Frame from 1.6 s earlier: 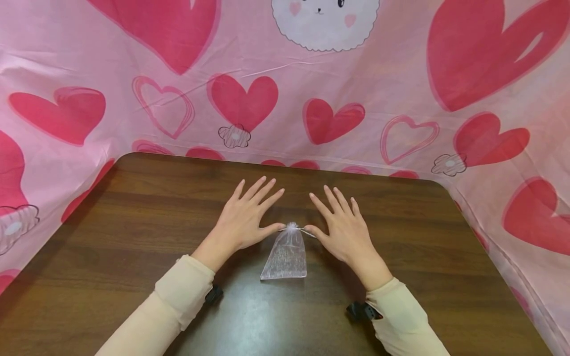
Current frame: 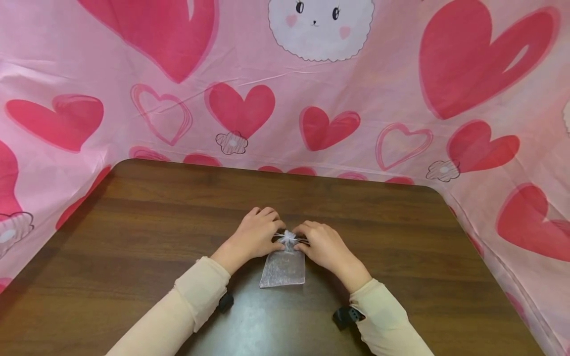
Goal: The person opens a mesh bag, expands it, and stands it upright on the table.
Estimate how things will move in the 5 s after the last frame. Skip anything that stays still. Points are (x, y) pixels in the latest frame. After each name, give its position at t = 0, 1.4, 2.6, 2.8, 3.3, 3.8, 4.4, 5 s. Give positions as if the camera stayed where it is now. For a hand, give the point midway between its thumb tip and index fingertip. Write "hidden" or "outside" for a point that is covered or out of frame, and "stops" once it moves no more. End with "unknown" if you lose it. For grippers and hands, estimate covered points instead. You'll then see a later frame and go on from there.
white sheer mesh drawstring bag: (285, 263) (299, 276) (290, 268) (291, 267) (298, 264) (298, 263) stops
right hand: (293, 243) (300, 250) (299, 246) (300, 245) (304, 242) (306, 240) (308, 238) (314, 236)

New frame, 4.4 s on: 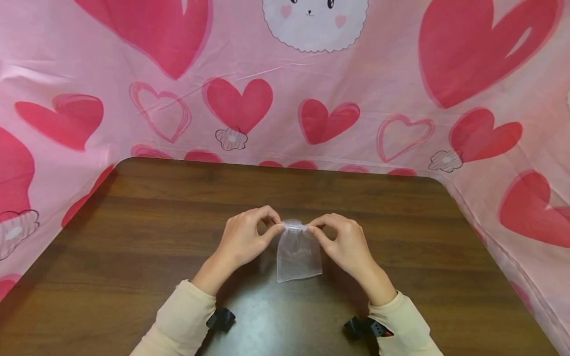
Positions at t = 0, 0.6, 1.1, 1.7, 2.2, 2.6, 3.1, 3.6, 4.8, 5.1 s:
white sheer mesh drawstring bag: (298, 253) (299, 252) (297, 251) (295, 252) (298, 253) (298, 255) (296, 257) (292, 256) (287, 250) (288, 241)
right hand: (308, 231) (313, 229) (315, 228) (317, 230) stops

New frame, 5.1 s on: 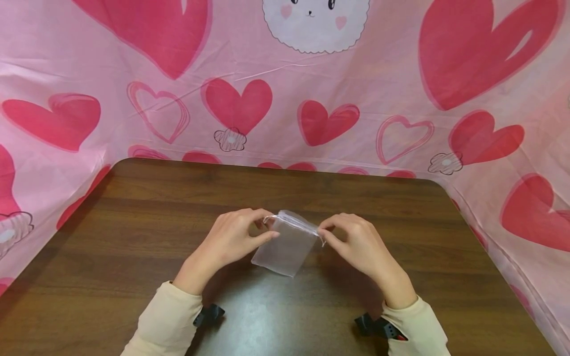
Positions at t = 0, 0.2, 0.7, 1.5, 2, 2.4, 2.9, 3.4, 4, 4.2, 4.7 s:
white sheer mesh drawstring bag: (287, 244) (290, 240) (288, 235) (297, 229) (301, 221) (296, 209) (295, 208) (301, 214) (306, 223) (305, 224) (299, 228)
left hand: (275, 232) (274, 233) (272, 226) (277, 224) (283, 231) (279, 220) (277, 218) (273, 216) (291, 237) (289, 233) (278, 220)
right hand: (320, 235) (322, 232) (320, 228) (318, 234) (323, 224) (315, 226) (311, 230) (318, 224) (324, 219) (323, 219) (320, 222)

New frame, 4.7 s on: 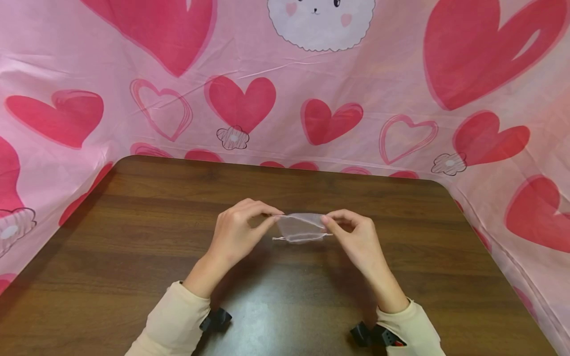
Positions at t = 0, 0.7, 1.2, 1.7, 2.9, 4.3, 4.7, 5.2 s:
white sheer mesh drawstring bag: (302, 226) (298, 233) (299, 237) (300, 239) (299, 238) (299, 251) (294, 233) (294, 232)
left hand: (281, 218) (278, 214) (280, 217) (288, 226) (289, 231) (296, 243) (288, 224) (295, 229)
right hand: (323, 221) (327, 216) (316, 225) (314, 229) (311, 232) (307, 234) (316, 222) (303, 231)

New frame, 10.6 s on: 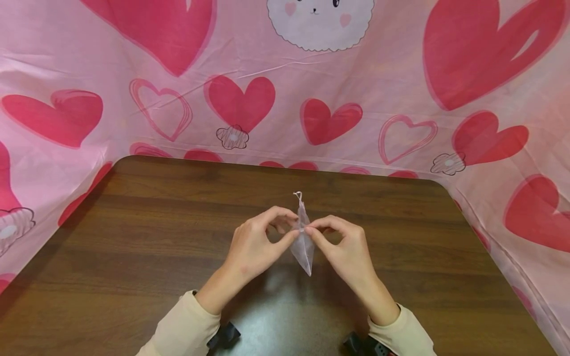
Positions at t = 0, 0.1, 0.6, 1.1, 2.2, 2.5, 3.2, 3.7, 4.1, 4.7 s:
white sheer mesh drawstring bag: (303, 240) (304, 240) (298, 241) (292, 231) (301, 236) (302, 242) (296, 235) (296, 236) (296, 242) (298, 243)
left hand: (298, 228) (299, 228) (297, 226) (288, 222) (293, 226) (299, 233) (290, 227) (298, 237) stops

